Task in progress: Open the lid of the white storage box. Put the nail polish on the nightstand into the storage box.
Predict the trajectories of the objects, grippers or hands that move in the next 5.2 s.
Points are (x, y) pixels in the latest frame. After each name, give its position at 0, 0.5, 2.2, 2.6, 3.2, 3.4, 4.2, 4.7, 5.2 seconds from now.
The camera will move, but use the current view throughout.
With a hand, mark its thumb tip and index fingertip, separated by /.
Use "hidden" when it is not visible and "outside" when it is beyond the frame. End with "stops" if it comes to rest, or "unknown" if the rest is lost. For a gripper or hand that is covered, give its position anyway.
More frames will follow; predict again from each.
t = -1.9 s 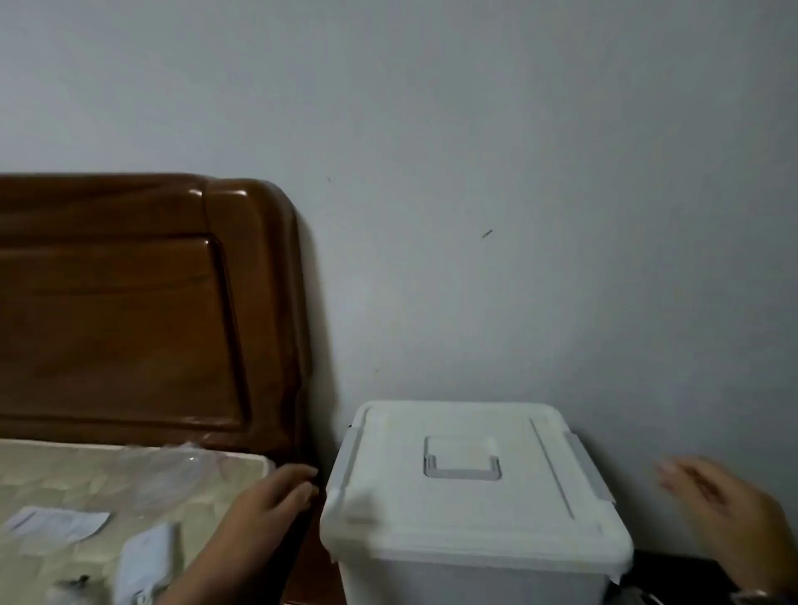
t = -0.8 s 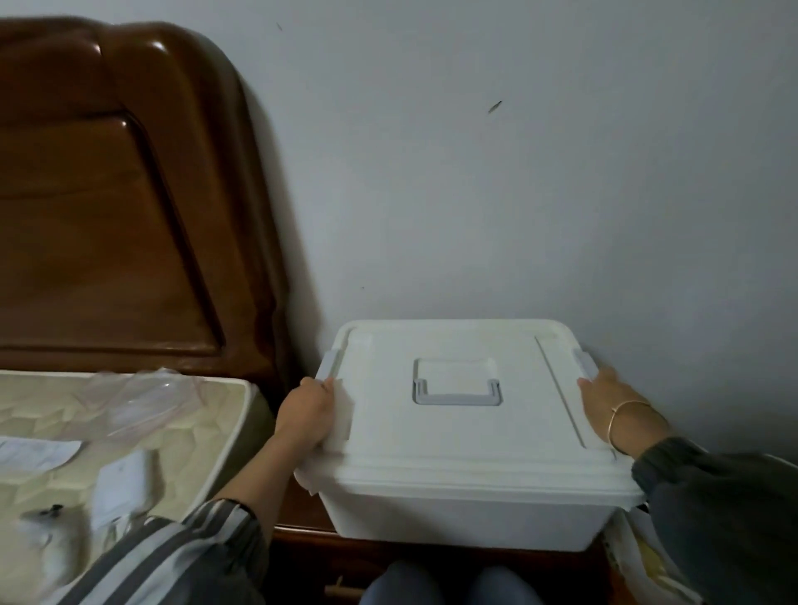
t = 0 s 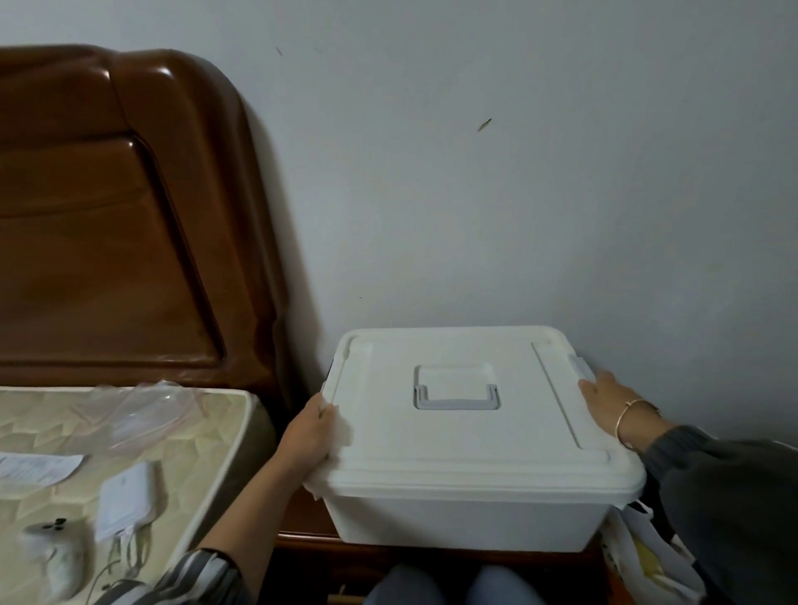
white storage box lid: (459, 405) (465, 414) (464, 258) (460, 306) (457, 313) (457, 313) (464, 297) stops
left hand: (331, 403)/(338, 404) (334, 411)/(340, 404) (353, 245)/(366, 238) (359, 294)/(375, 294) (368, 295)/(378, 297) (364, 297)/(361, 301) (268, 348)/(271, 327) (183, 518)/(190, 491) (223, 482)/(227, 459)
right hand: (589, 378)/(601, 389) (614, 414)/(600, 441) (570, 256)/(564, 257) (551, 296)/(550, 297) (535, 302)/(539, 307) (541, 299)/(538, 307) (507, 288)/(492, 279) (244, 510)/(235, 490) (269, 470)/(269, 451)

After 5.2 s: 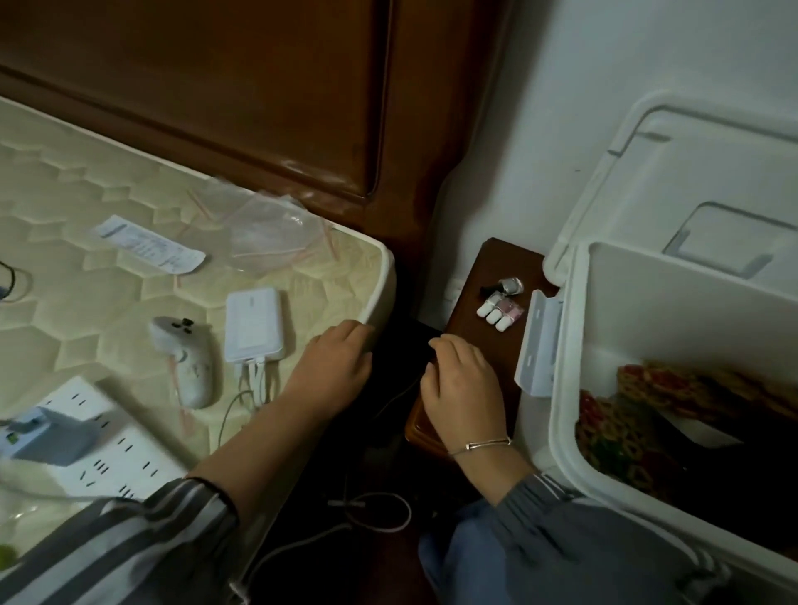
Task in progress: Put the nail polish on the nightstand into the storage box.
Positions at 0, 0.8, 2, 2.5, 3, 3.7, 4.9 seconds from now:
pale nail polish with white cap: (489, 304) (489, 304) hidden hidden hidden (292, 417) hidden
mauve nail polish with white cap: (500, 311) (500, 311) hidden hidden hidden (346, 345) outside
pink nail polish with white cap: (510, 318) (510, 318) hidden hidden (468, 366) (408, 354) outside
left hand: (369, 351)/(371, 324) (463, 315)/(477, 287) (477, 349)/(496, 323) (491, 353)/(503, 313) (436, 328)/(439, 313) (337, 331)/(364, 332) outside

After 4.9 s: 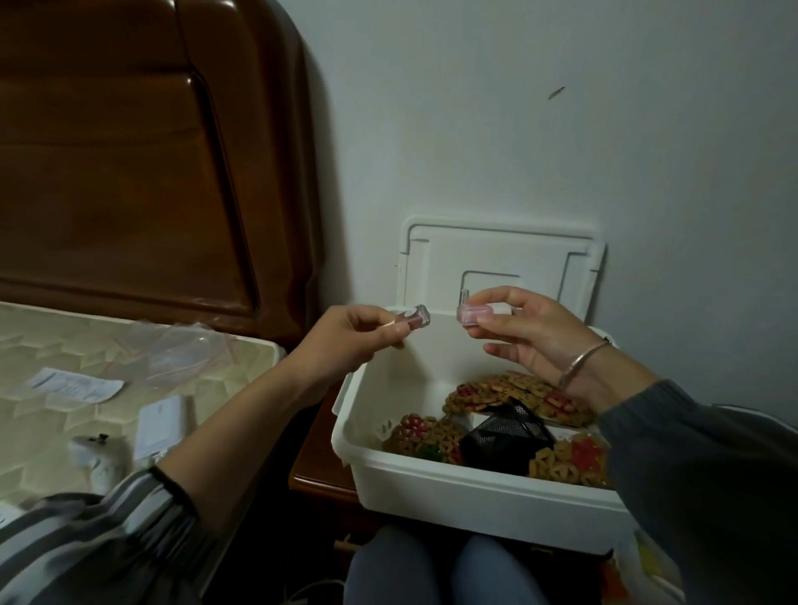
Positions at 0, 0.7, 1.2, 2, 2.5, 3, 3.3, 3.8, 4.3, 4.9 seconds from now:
pale nail polish with white cap: hidden hidden (378, 341) (407, 342) (412, 364) hidden hidden hidden hidden hidden
mauve nail polish with white cap: (413, 319) (440, 358) (472, 351) (514, 338) (510, 332) (499, 336) (499, 337) (500, 336) (483, 353) hidden
pink nail polish with white cap: (483, 313) (465, 381) (493, 374) (525, 358) (520, 352) (512, 355) (512, 354) (513, 354) (500, 373) (507, 375)
left hand: (410, 328)/(407, 342) (448, 369)/(454, 347) (389, 282)/(411, 325) (421, 337)/(425, 331) (418, 372)/(418, 363) (416, 362)/(410, 363) (403, 360)/(403, 358) (410, 358)/(408, 360) (491, 329)/(484, 347) (417, 368)/(418, 359)
right hand: (476, 318)/(468, 303) (466, 366)/(457, 366) (487, 355)/(468, 366) (527, 331)/(506, 337) (522, 323)/(505, 329) (515, 330)/(501, 336) (515, 328)/(504, 338) (517, 329)/(505, 337) (496, 349)/(491, 358) (495, 367)/(499, 366)

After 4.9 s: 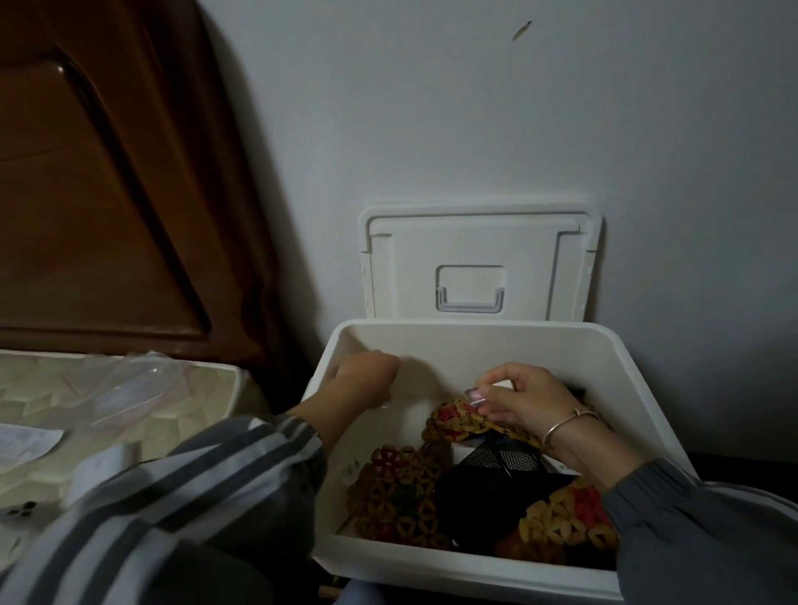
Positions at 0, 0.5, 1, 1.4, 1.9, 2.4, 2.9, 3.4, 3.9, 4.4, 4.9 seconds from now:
pink nail polish with white cap: (490, 393) (489, 388) (408, 363) (401, 393) (386, 394) stops
silver nail polish with black cap: hidden hidden hidden hidden hidden (321, 367) (335, 364) (295, 306) (404, 354) (399, 380) hidden
left hand: (386, 390)/(388, 378) (375, 391)/(375, 385) (336, 364)/(338, 333) (325, 357)/(334, 332) (315, 359)/(326, 338) (291, 366)/(294, 354) (336, 365)/(332, 365) (308, 310)/(308, 305) (400, 350)/(404, 350) (397, 381)/(401, 376) (392, 371)/(388, 372)
right hand: (471, 390)/(475, 389) (467, 394)/(483, 383) (392, 371)/(392, 362) (390, 393)/(392, 386) (382, 394)/(381, 391) (324, 310)/(327, 308) (342, 327)/(350, 337) (438, 295)/(439, 301) (572, 361)/(564, 344) (608, 357)/(595, 318) (609, 356)/(597, 318)

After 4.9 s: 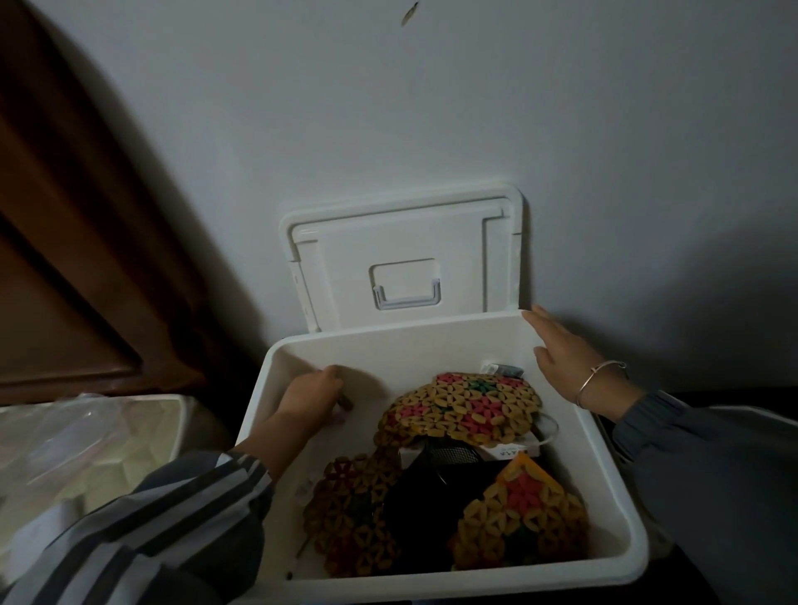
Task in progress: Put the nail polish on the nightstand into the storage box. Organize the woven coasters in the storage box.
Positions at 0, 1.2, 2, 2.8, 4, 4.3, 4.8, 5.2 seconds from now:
woven flower coaster: (476, 400) (485, 398) (358, 351) (275, 378) (342, 389) hidden hidden hidden
woven flower coaster: hidden hidden (474, 413) (415, 374) (341, 366) (334, 408) (201, 417) (215, 422)
woven flower coaster: (409, 419) (409, 419) (409, 419) (409, 419) (366, 369) hidden hidden hidden
black mesh pen cup: (433, 496) (433, 496) (433, 496) (433, 496) (433, 496) (433, 496) (404, 486) (397, 484)
left hand: (337, 382)/(334, 382) (465, 363)/(434, 382) (332, 341)/(339, 333) (234, 389)/(243, 361) (293, 354)/(351, 351) (334, 405)/(353, 388) (182, 428)/(203, 407) (195, 435)/(214, 414)
right hand: (536, 343)/(524, 306) (537, 376)/(539, 321) (506, 383)/(502, 357) (426, 358)/(430, 363) (353, 411)/(366, 386) (357, 465)/(344, 422) (393, 474)/(423, 473) (408, 493)/(408, 480)

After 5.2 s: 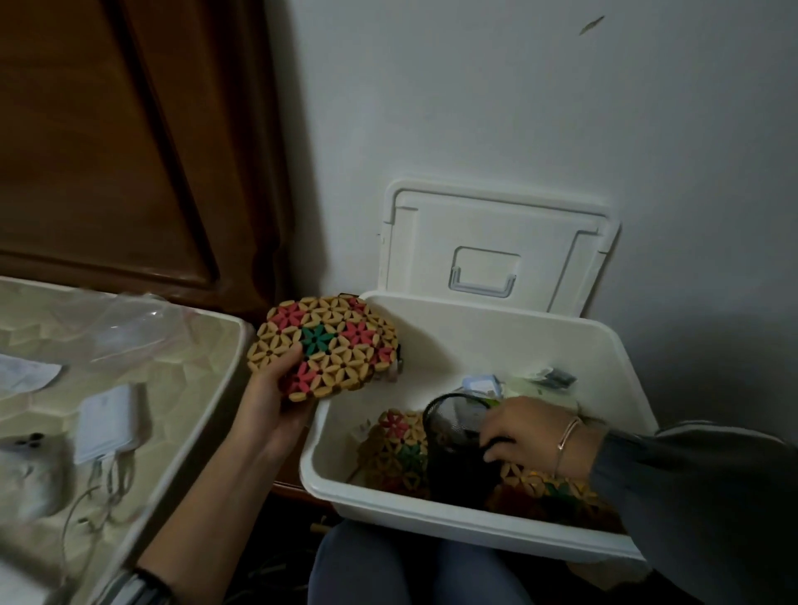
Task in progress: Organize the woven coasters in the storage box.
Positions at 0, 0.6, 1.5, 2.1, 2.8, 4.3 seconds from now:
woven flower coaster: (323, 344) (291, 348) (332, 339) (259, 370) (340, 341) hidden
woven flower coaster: (549, 490) (549, 490) (514, 427) (412, 446) (494, 373) (349, 330)
woven flower coaster: (399, 453) (399, 453) (399, 453) (399, 453) (472, 432) (379, 388)
black mesh pen cup: (461, 443) (427, 362) stops
left hand: (308, 350)/(313, 339) (272, 355)/(278, 342) (311, 346)/(319, 332) (241, 376)/(248, 367) (324, 343)/(320, 316) (334, 337)/(342, 324)
right hand: (476, 451)/(472, 442) (456, 372)/(437, 353) (523, 409)/(551, 403) (409, 441)/(413, 405) (509, 341)/(493, 325) (536, 501)/(522, 414)

